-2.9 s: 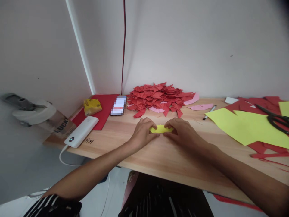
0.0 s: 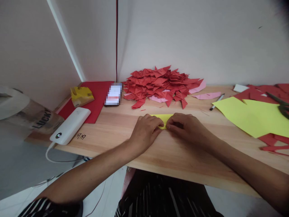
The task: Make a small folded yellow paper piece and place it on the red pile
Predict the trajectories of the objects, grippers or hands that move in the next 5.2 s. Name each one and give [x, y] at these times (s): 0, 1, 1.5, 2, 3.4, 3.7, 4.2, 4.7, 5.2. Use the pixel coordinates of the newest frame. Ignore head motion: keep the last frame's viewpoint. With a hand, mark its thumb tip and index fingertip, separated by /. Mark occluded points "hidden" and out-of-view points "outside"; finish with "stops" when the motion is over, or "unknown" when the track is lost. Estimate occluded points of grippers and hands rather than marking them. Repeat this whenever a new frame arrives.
left hand: [161, 128]/[163, 128] [161, 130]/[163, 132] [161, 132]/[165, 133] [161, 133]/[165, 133] [164, 130]/[166, 131] [162, 130]/[165, 131] [163, 129]/[164, 131] [162, 130]/[165, 131] [162, 134]/[163, 135]

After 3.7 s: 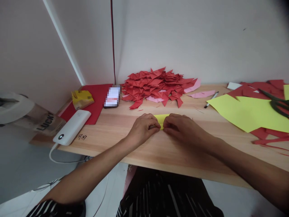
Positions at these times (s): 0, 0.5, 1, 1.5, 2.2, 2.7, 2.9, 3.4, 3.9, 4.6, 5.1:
small folded yellow paper: [161, 119] [162, 119] [161, 120] [160, 120] [162, 120] [162, 120] [162, 121] [161, 118] [161, 122] [166, 126] [168, 124]
left hand: [158, 128]/[161, 129] [159, 127]/[161, 129] [159, 128]/[161, 129] [159, 132]/[160, 133] [159, 132]/[159, 134] [158, 130]/[160, 131] [156, 131]/[158, 134] [150, 126]/[155, 128] [151, 125]/[156, 125] [161, 131]/[161, 128] [167, 127]/[166, 120]
right hand: [167, 127]/[167, 131] [167, 126]/[168, 131] [166, 126]/[168, 130] [169, 126]/[166, 127] [171, 143]/[164, 132] [168, 140]/[162, 130] [172, 138]/[164, 131] [173, 124]/[168, 122] [168, 120]/[167, 123] [175, 123]/[176, 127] [175, 120]/[175, 125]

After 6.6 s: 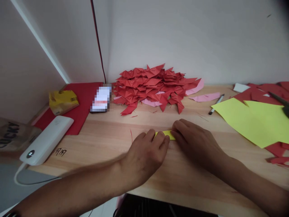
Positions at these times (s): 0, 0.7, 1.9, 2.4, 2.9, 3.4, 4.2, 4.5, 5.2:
small folded yellow paper: [166, 134] [167, 135] [171, 138] [166, 139] [171, 140] stops
left hand: [161, 145]/[166, 139] [161, 146]/[167, 140] [165, 152]/[169, 140] [150, 157]/[157, 143] [191, 182]/[174, 139] [185, 175]/[173, 142] [174, 167]/[174, 141] stops
right hand: [174, 131]/[177, 136] [174, 132]/[177, 137] [171, 162]/[166, 139] [168, 162]/[168, 139] [174, 162]/[167, 142] [182, 164]/[178, 139] [169, 162]/[165, 138] [173, 163]/[170, 140] [169, 163]/[167, 139]

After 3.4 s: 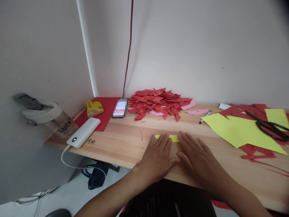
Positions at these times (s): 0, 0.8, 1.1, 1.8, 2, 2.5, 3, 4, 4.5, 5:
small folded yellow paper: [172, 139] [171, 138] [170, 138] [171, 138] [172, 146] [170, 171] [169, 129] [169, 130] [168, 129] [171, 127]
left hand: [180, 159]/[172, 140] [173, 155]/[173, 139] [173, 155]/[173, 140] [172, 155]/[173, 140] [174, 167]/[175, 148] [166, 179]/[172, 176] [169, 124]/[167, 127] [167, 127]/[167, 129] [166, 125]/[165, 128] [168, 123]/[164, 127]
right hand: [179, 153]/[177, 138] [170, 153]/[167, 137] [173, 154]/[171, 139] [169, 153]/[168, 138] [172, 166]/[170, 147] [180, 176]/[171, 173] [172, 123]/[174, 129] [170, 127]/[174, 131] [171, 125]/[177, 132] [173, 122]/[179, 133]

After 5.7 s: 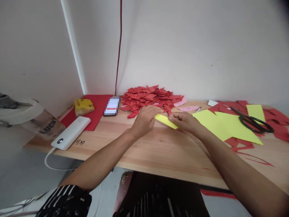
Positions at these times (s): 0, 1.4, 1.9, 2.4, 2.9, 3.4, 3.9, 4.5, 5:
small folded yellow paper: [164, 121] [163, 125] [162, 126] [163, 125] [162, 124] [163, 121] [159, 118] [158, 125] [161, 115]
left hand: [154, 116]/[164, 113] [161, 122]/[158, 126] [161, 123]/[158, 127] [162, 124]/[159, 127] [158, 123]/[153, 127] [156, 117]/[152, 124] [158, 116]/[157, 117] [162, 120]/[159, 118] [154, 111]/[157, 109]
right hand: [167, 118]/[173, 124] [164, 122]/[168, 128] [163, 122]/[168, 129] [162, 125]/[167, 131] [166, 123]/[171, 131] [168, 122]/[176, 131] [163, 121]/[163, 133] [166, 121]/[163, 120] [171, 115]/[169, 113]

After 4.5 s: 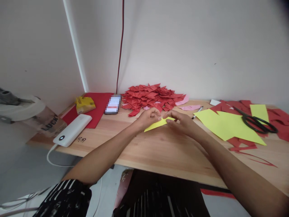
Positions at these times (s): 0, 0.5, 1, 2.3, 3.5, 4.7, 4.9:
small folded yellow paper: [159, 124] [162, 113] [161, 113] [165, 121] stops
left hand: [163, 119]/[160, 117] [156, 110]/[159, 107] [154, 109]/[158, 105] [164, 118]/[161, 120] [166, 124]/[164, 122] [161, 119]/[161, 119] [161, 119]/[161, 119]
right hand: [167, 120]/[164, 119] [173, 114]/[171, 112] [173, 114]/[171, 112] [167, 117]/[167, 116] [169, 116]/[170, 120] [167, 117]/[170, 124] [167, 118]/[167, 123]

